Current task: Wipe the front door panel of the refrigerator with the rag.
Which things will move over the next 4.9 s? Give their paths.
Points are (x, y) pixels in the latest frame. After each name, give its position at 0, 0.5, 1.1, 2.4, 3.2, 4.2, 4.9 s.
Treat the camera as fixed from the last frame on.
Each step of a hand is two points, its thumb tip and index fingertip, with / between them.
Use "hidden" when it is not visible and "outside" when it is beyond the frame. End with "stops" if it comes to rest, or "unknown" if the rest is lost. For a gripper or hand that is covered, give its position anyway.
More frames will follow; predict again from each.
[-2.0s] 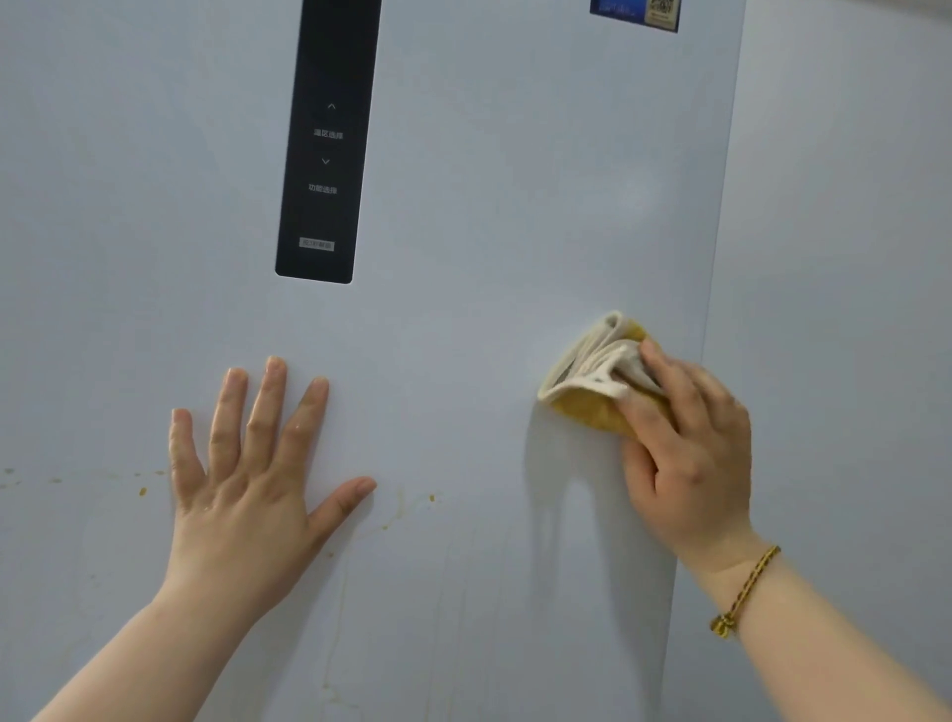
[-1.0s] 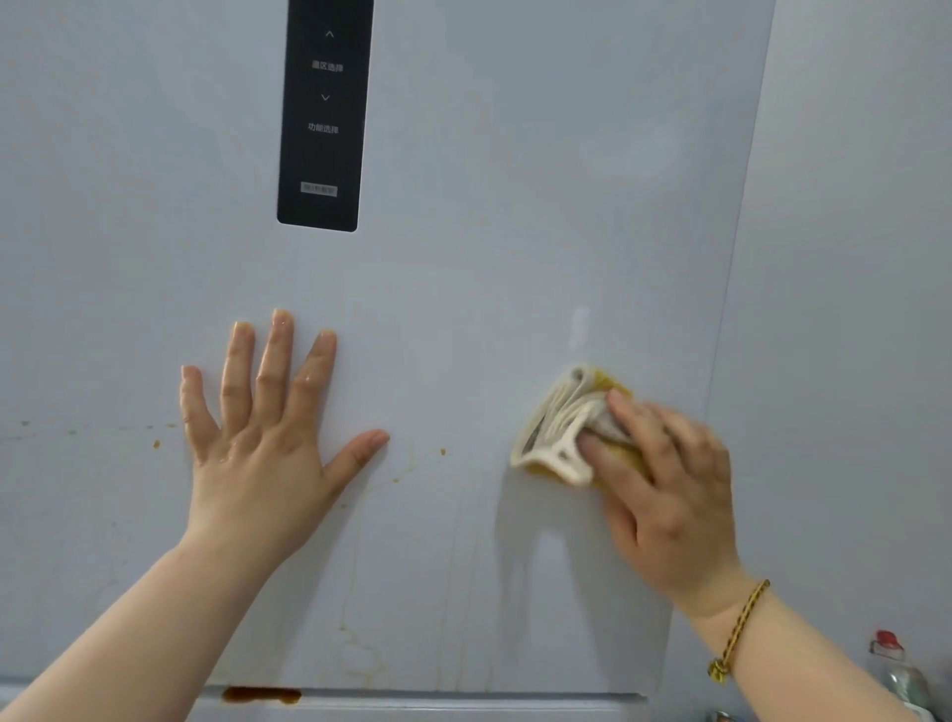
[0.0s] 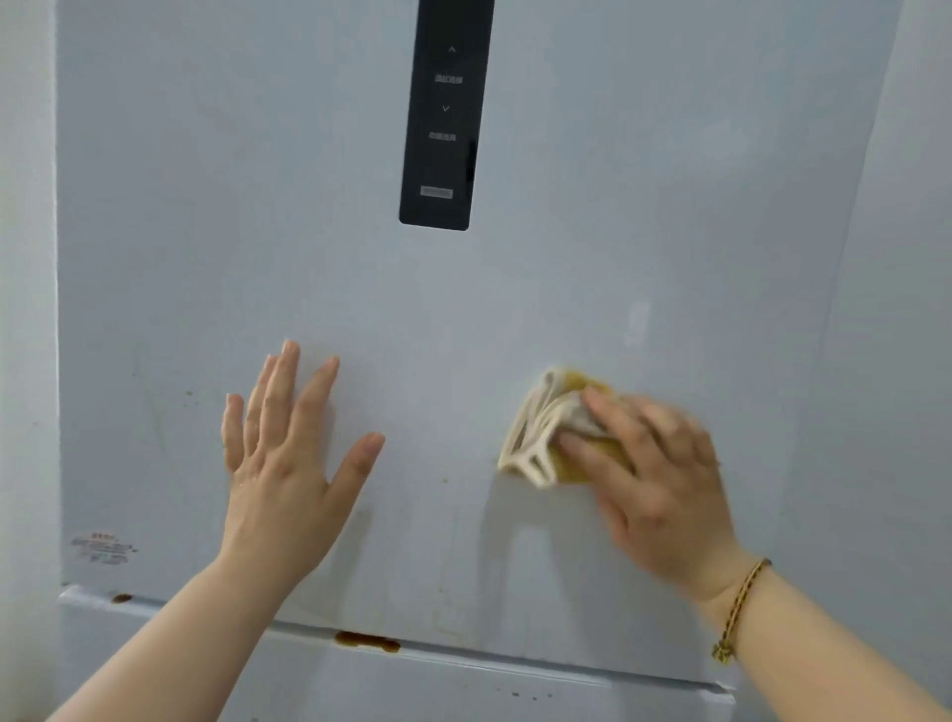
yellow rag with white trim: (565, 430) (436, 511) (369, 472) (163, 469) (160, 413) (241, 524) (338, 585)
left hand: (378, 429)/(335, 350) (141, 432)/(69, 381) (112, 462)/(63, 417) (26, 457)/(61, 414) (10, 437)/(38, 424) (84, 468)/(62, 420) (238, 533)/(233, 468)
right hand: (596, 443)/(559, 414) (462, 513)/(421, 492) (395, 482)/(359, 457) (179, 469)/(155, 453) (179, 430)/(153, 398) (266, 539)/(221, 509) (354, 592)/(325, 565)

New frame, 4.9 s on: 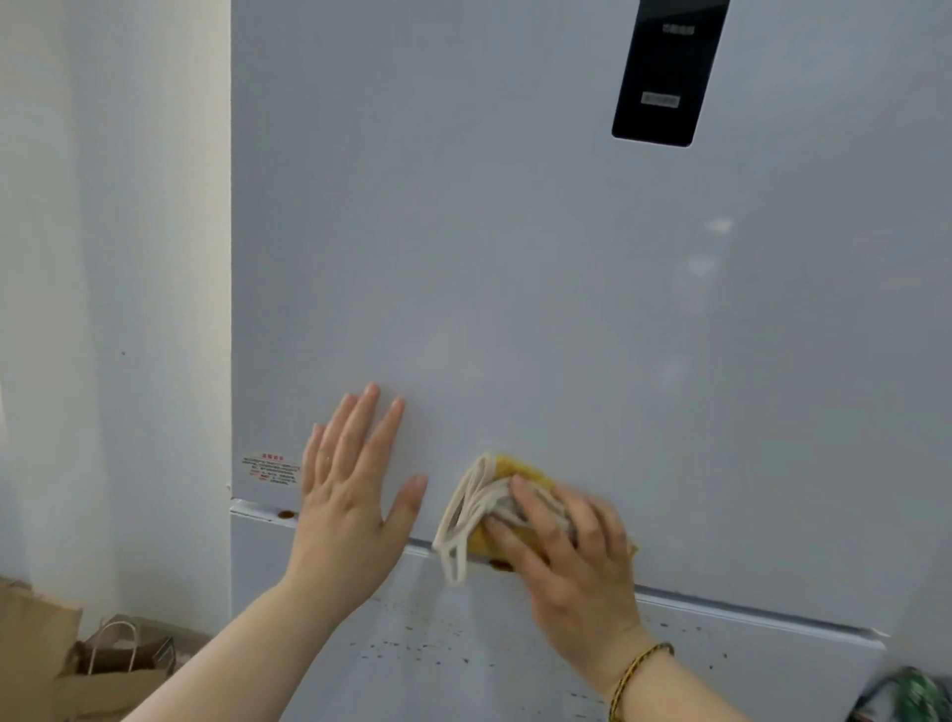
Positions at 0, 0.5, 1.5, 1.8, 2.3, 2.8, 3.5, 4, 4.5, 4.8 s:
yellow rag with white trim: (509, 514) (624, 515) (792, 497) (733, 583) (808, 444) outside outside outside outside outside
left hand: (427, 459)/(403, 397) (496, 475)/(440, 411) (592, 514)/(557, 430) (595, 507)/(535, 438) (672, 430)/(668, 364) (891, 387)/(831, 328) outside outside outside outside
right hand: (526, 521)/(492, 495) (644, 524)/(613, 497) (815, 519)/(783, 486) (752, 577)/(704, 556) (824, 485)/(826, 434) outside outside outside outside outside

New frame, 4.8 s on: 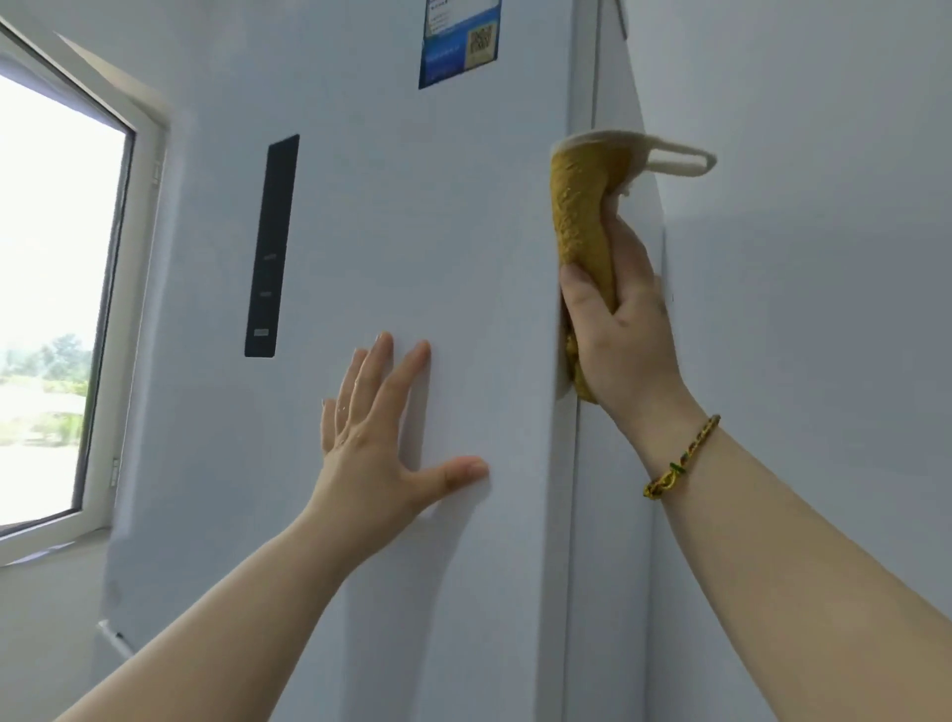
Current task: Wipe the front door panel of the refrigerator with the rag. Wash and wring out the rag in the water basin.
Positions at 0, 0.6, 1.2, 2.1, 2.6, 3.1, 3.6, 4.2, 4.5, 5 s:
yellow rag with white trim: (589, 238) outside outside (148, 585) (355, 383) (299, 402) (154, 447) outside outside outside
left hand: (515, 474)/(437, 336) (475, 582)/(422, 470) (421, 594)/(418, 478) (185, 516)/(157, 472) (217, 489)/(255, 459) (148, 480)/(133, 447) (86, 501)/(126, 493) outside outside outside
right hand: (569, 261)/(588, 191) outside/(546, 659) outside (196, 553)/(190, 489) (340, 384)/(366, 345) (280, 424)/(300, 359) (136, 471)/(144, 425) outside outside outside

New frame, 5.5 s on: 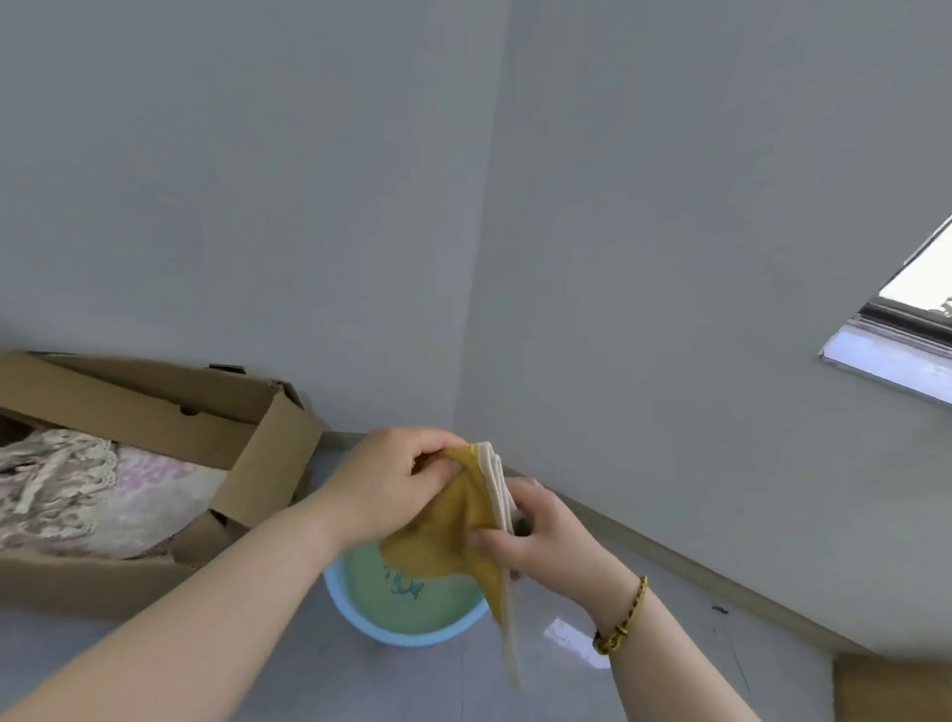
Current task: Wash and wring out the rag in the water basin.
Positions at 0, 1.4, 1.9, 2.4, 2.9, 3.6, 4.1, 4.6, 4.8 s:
yellow rag with white trim: (449, 521) (405, 564) (410, 535) (404, 555) (408, 575) (410, 527) (407, 550) (421, 554) (423, 546)
left hand: (465, 451)/(491, 459) (395, 536)/(390, 542) (400, 511)/(413, 528) (406, 515)/(416, 532) (398, 540)/(390, 545) (409, 503)/(413, 509) (418, 541)/(428, 538) (410, 556)/(418, 540) (422, 549)/(426, 525)
right hand: (468, 542)/(464, 524) (412, 555)/(419, 553) (412, 515)/(409, 526) (400, 529)/(398, 542) (419, 564)/(431, 560) (398, 555)/(403, 527) (426, 538)/(425, 535) (427, 555)/(425, 557) (415, 563)/(425, 563)

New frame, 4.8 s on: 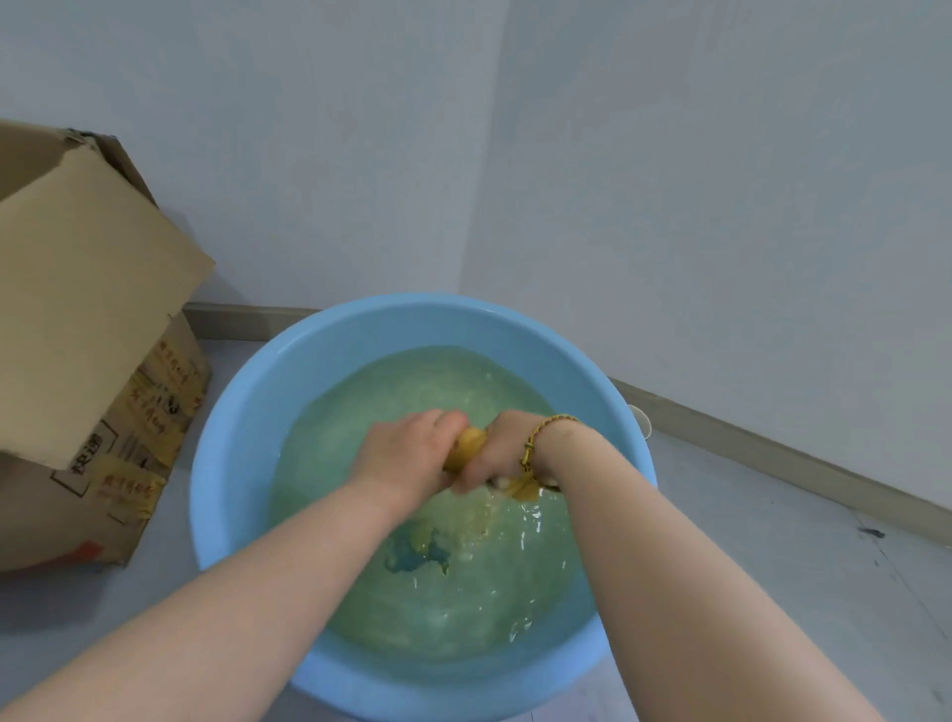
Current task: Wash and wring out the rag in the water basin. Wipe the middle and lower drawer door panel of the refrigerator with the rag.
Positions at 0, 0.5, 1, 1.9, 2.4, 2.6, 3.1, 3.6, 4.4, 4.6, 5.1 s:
yellow rag with white trim: (470, 450) (430, 411) (431, 411) (473, 379) (579, 71) hidden hidden hidden hidden hidden hidden
left hand: (464, 456)/(465, 408) (434, 352)/(431, 368) (465, 331)/(447, 363) (468, 378)/(450, 283) (570, 166)/(553, 78) unknown
right hand: (456, 489)/(487, 484) (472, 393)/(452, 381) (389, 451)/(413, 451) (459, 413)/(484, 391) outside/(564, 109) unknown

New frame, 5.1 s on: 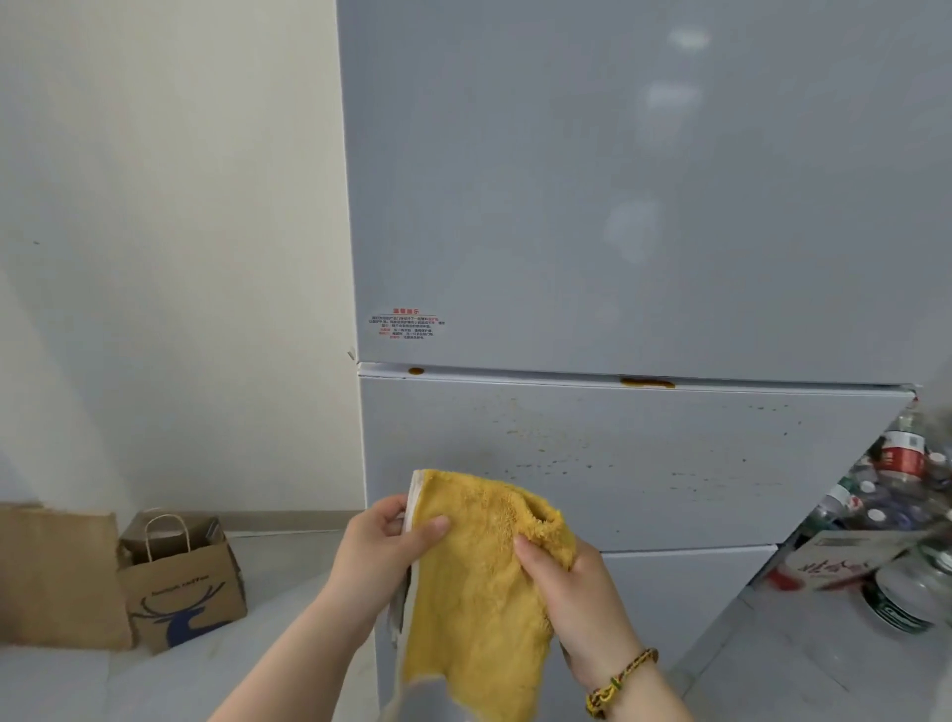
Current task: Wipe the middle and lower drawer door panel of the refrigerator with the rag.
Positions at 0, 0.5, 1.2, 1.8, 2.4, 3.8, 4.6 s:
yellow rag with white trim: (479, 592) (630, 510) (451, 466) (730, 446) (720, 455) (479, 421) (455, 501)
white refrigerator middle door panel: (617, 466) (613, 467) (625, 528) (634, 523) (676, 537) (617, 464) (617, 464)
left hand: (449, 515)/(442, 503) (392, 383)/(381, 374) (387, 497)/(385, 484) (352, 462)/(391, 497) (373, 476)/(393, 521) (355, 376)/(385, 373) (442, 463)/(437, 454)
right hand: (505, 530)/(492, 536) (669, 443)/(647, 459) (364, 495)/(379, 445) (683, 432)/(672, 398) (667, 461)/(662, 402) (434, 436)/(420, 401) (422, 469)/(446, 445)

